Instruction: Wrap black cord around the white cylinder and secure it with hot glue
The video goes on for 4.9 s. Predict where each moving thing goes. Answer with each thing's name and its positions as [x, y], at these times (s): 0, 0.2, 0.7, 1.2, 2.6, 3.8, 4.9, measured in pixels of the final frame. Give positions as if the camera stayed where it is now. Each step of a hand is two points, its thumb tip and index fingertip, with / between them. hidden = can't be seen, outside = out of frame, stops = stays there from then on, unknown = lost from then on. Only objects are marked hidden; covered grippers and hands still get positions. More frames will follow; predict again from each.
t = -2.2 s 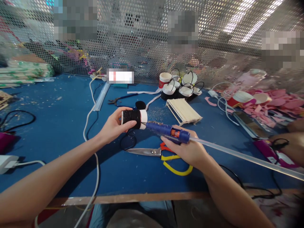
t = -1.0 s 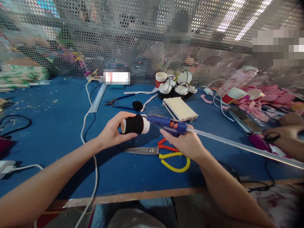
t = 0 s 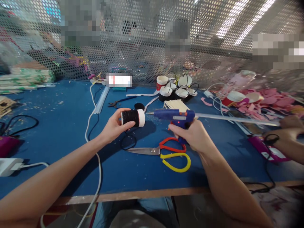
white cup wrapped in black cord: [133, 118] [133, 119] [134, 119] [134, 116] [126, 107] [139, 126] [144, 135]
blue hot glue gun: [175, 117] [185, 102] [181, 104] [184, 110] stops
black cord: [128, 141] [128, 142] [128, 141] [127, 142] [155, 116] [149, 131] [152, 130]
left hand: [134, 123]/[131, 112] [135, 124]/[131, 112] [136, 124]/[132, 112] [135, 124]/[129, 109] [114, 100]/[126, 105] [140, 127]/[136, 120] [144, 135]/[141, 128]
right hand: [169, 126]/[171, 125] [182, 107]/[182, 112] [181, 106]/[188, 107] [132, 140]/[131, 129] [170, 116]/[166, 114] [152, 130]/[150, 133] [154, 125]/[153, 129]

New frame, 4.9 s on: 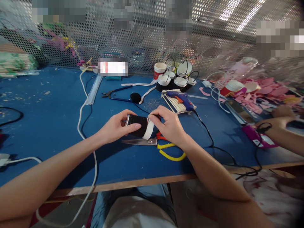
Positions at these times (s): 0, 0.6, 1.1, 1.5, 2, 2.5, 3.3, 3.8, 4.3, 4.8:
white cup wrapped in black cord: [140, 126] [142, 128] [141, 129] [144, 132] [134, 117] [136, 119] [138, 121] [139, 123] [139, 127] [145, 135]
black cord: [148, 121] [150, 120] [149, 119] [149, 117] [149, 121] [166, 120] [146, 117] [150, 116] [149, 119] [139, 115]
left hand: [140, 126]/[137, 119] [140, 133]/[139, 120] [140, 135]/[140, 120] [141, 135]/[142, 122] [131, 109]/[130, 116] [138, 123]/[136, 112] [139, 129]/[138, 112] [140, 133]/[140, 114] [139, 134]/[141, 117] [141, 146]/[147, 124]
right hand: [151, 116]/[149, 119] [151, 117]/[151, 120] [149, 118]/[151, 120] [148, 117]/[150, 120] [141, 126]/[143, 123] [139, 129]/[139, 124] [148, 116]/[146, 119] [154, 110]/[153, 109] [156, 113]/[150, 113] [140, 112]/[132, 115]

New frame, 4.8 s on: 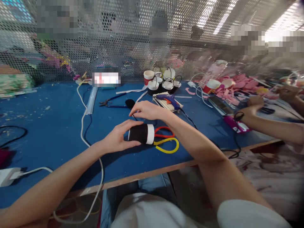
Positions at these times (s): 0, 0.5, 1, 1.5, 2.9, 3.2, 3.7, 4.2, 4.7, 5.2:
white cup wrapped in black cord: [141, 134] [133, 122] [131, 119] [127, 117] [127, 117] [128, 118] [130, 120] [130, 120] [127, 117] [127, 117]
blue hot glue gun: [170, 101] [167, 98] [169, 91] [158, 115] [157, 120] [158, 118] [157, 117] [157, 117] [157, 121] [157, 120]
black cord: [135, 118] [153, 121] [151, 120] [145, 123] hidden hidden hidden hidden hidden hidden
left hand: [139, 143]/[142, 124] [135, 130]/[132, 114] [133, 128]/[130, 112] [128, 122]/[125, 111] [129, 123]/[125, 111] [129, 124]/[127, 111] [130, 128]/[131, 114] [130, 127]/[131, 113] [129, 122]/[125, 111] [129, 122]/[125, 111]
right hand: [135, 115]/[129, 118] [174, 101]/[173, 102] [170, 100]/[173, 96] [154, 120]/[155, 122] [152, 125]/[155, 124] [153, 123]/[157, 123] [153, 121]/[157, 121] [154, 120]/[154, 121] [153, 126]/[156, 123] [153, 125]/[156, 123]

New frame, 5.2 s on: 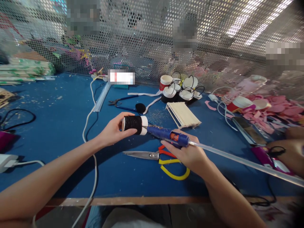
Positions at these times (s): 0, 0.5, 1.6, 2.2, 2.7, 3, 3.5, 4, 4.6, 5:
white cup wrapped in black cord: [135, 125] [136, 126] [137, 128] [139, 128] [135, 123] [135, 123] [136, 124] [137, 125] [147, 144] [147, 142]
blue hot glue gun: [169, 136] [170, 134] [170, 131] [170, 131] [167, 135] [167, 135] [191, 110] [188, 110] [191, 116] [191, 116]
black cord: hidden hidden [157, 137] [157, 136] [158, 134] [158, 134] [159, 132] [160, 133] [150, 123] [148, 123]
left hand: [136, 131]/[134, 117] [136, 135]/[136, 118] [136, 137]/[140, 122] [135, 136]/[141, 124] [136, 132]/[134, 116] [136, 131]/[134, 116] [136, 133]/[135, 116] [137, 134]/[136, 117] [141, 155]/[145, 133] [141, 150]/[147, 134]
right hand: [163, 142]/[168, 139] [165, 139]/[169, 139] [165, 138]/[170, 140] [166, 137]/[170, 139] [164, 141]/[167, 142] [163, 141]/[166, 140] [187, 116]/[190, 122] [185, 110]/[190, 114] [156, 119]/[142, 136] [156, 124]/[150, 126]

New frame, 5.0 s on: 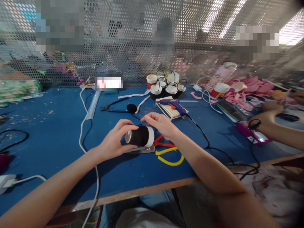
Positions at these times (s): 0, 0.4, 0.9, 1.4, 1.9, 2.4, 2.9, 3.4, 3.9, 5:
white cup wrapped in black cord: [140, 136] [140, 135] [139, 135] [139, 137] [141, 139] [141, 137] [132, 124] [131, 126] [135, 132] [139, 136]
black cord: [139, 119] [138, 119] [149, 123] [151, 122] [147, 124] [142, 119] [149, 130] [143, 126] [137, 119] [136, 119]
left hand: [136, 144]/[138, 129] [130, 139]/[142, 132] [137, 142]/[135, 125] [137, 142]/[134, 128] [137, 149]/[136, 129] [137, 148]/[137, 128] [132, 131]/[126, 119] [133, 132]/[130, 119] [136, 141]/[137, 126] [137, 146]/[140, 128]
right hand: [144, 118]/[141, 122] [140, 127]/[142, 127] [152, 112]/[149, 110] [151, 111]/[150, 108] [146, 117]/[145, 115] [143, 121]/[142, 119] [145, 118]/[143, 123] [141, 124]/[139, 128] [141, 122]/[145, 126] [138, 121]/[137, 118]

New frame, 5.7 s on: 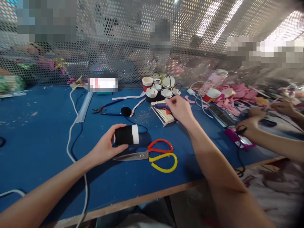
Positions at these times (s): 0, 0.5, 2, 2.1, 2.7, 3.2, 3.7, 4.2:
blue hot glue gun: [166, 106] [169, 103] [149, 133] [150, 133] [149, 134] [150, 133] [151, 131] [152, 127]
black cord: [142, 128] [142, 128] [138, 125] [138, 125] [138, 125] [138, 125] [137, 124] [133, 122]
left hand: [128, 145]/[126, 126] [125, 139]/[124, 123] [123, 139]/[123, 125] [122, 140]/[124, 125] stops
right hand: [165, 101]/[167, 104] [172, 112]/[175, 106] [150, 140]/[152, 139] [150, 139]/[152, 138] [150, 141]/[153, 139] [151, 141]/[154, 139] [152, 138]/[152, 139] [154, 135]/[152, 136]

